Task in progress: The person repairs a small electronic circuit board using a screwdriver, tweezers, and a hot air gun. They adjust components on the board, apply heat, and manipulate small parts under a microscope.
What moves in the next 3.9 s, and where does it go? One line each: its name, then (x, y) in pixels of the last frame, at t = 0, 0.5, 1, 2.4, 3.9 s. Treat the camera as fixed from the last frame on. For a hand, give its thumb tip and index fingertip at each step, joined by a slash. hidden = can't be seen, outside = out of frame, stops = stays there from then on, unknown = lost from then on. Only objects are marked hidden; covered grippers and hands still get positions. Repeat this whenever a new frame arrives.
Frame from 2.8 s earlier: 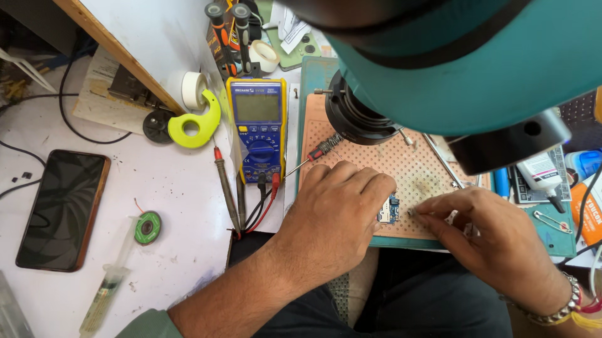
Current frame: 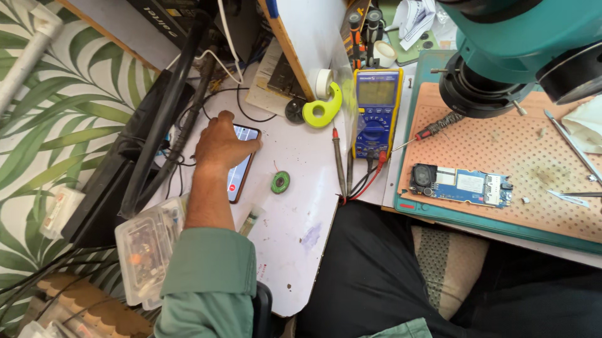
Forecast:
small blue circuit board: (461, 185) (461, 185) (461, 185) (496, 189) (497, 190)
left hand: (259, 146)/(229, 118) (263, 144)/(230, 114) (467, 225)/(466, 203) (469, 202)/(477, 188) (472, 202)/(476, 189)

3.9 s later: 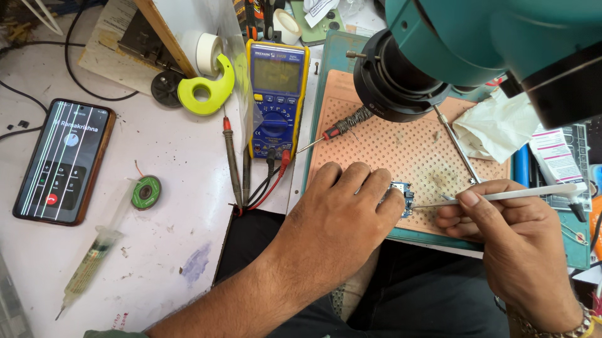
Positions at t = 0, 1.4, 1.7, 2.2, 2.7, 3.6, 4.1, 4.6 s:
metal tweezers: (499, 196) (493, 193) (491, 193) (497, 194) (499, 240) (483, 258) (488, 258) (489, 258)
right hand: (472, 193)/(464, 195) (471, 191)/(460, 196) (471, 192)/(459, 196) (477, 192)/(465, 193) (466, 226)/(470, 214) (442, 231)/(451, 227) (449, 231)/(454, 225) (450, 230)/(455, 225)

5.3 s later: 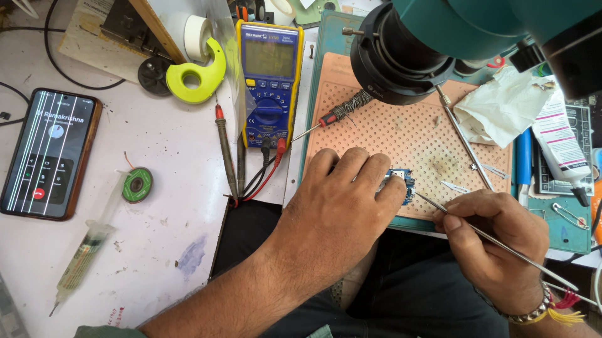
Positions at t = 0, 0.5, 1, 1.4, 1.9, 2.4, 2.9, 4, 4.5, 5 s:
metal tweezers: (493, 240) (494, 240) (496, 242) (495, 235) (496, 225) (469, 208) (455, 197) (441, 189) (442, 188) (449, 191)
small blue circuit board: (397, 181) (398, 181) (398, 180) (400, 183) (369, 182) stops
left hand: (382, 200)/(383, 187) (384, 200)/(386, 189) (386, 201)/(386, 193) (376, 201)/(385, 188) (355, 140)/(330, 154) outside outside outside outside outside
right hand: (453, 215)/(456, 209) (453, 214)/(458, 210) (458, 216)/(463, 214) (458, 212)/(460, 198) (466, 204)/(459, 185) (443, 191)/(442, 172) (434, 184)/(431, 169) (429, 180)/(424, 169) stops

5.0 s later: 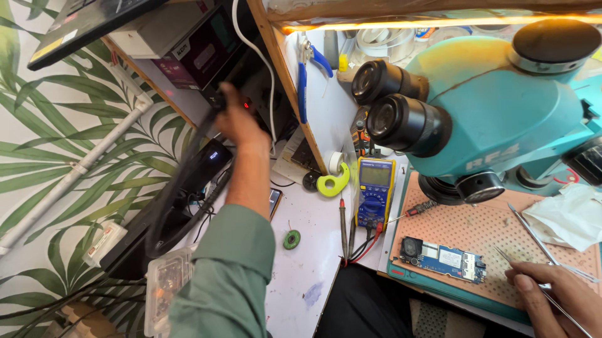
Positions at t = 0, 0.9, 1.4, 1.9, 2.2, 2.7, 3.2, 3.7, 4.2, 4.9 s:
metal tweezers: (544, 293) (563, 303) (579, 325) (541, 327) (522, 335) outside (494, 337) outside outside (577, 312)
black hot air gun: (226, 94) (192, 196) (425, 296) (438, 309) (430, 323) (416, 318) (414, 311) (408, 325) (384, 287) (355, 258)
left hand: (219, 75)/(237, 97) (90, 180)/(131, 180) (362, 256)/(347, 224) (404, 282)/(393, 251) (404, 297)/(391, 258) (398, 295)/(377, 271) (401, 292)/(381, 269) (388, 296)/(371, 270) (352, 271)/(336, 243) (333, 244)/(308, 230)
right hand: (523, 277)/(519, 269) (528, 279)/(520, 264) outside/(529, 280) (588, 311)/(496, 297) (567, 316)/(481, 309) (544, 313)/(460, 319) (544, 313)/(456, 318) (550, 315)/(457, 325) (570, 301)/(543, 280) (522, 292)/(524, 287)

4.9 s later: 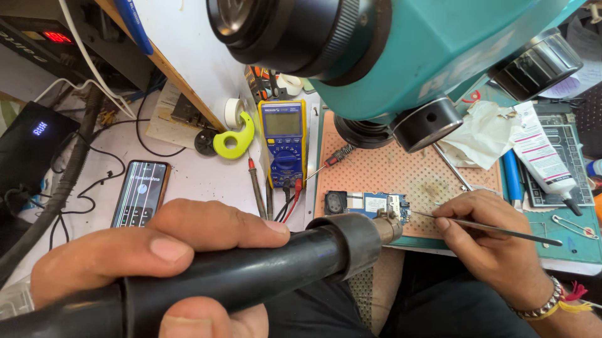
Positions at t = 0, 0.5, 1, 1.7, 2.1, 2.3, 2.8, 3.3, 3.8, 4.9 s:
black hot air gun: (259, 272) (268, 271) (307, 261) (348, 223) (349, 220) (349, 221) (353, 225) (351, 219) stops
left hand: (214, 266)/(166, 245) (218, 269)/(163, 237) (277, 260)/(225, 211) (322, 222)/(294, 201) (324, 223)/(293, 202) (323, 223)/(292, 203) (329, 223)/(298, 202) (334, 220)/(307, 202) (339, 220)/(310, 203) (340, 223)/(311, 203)

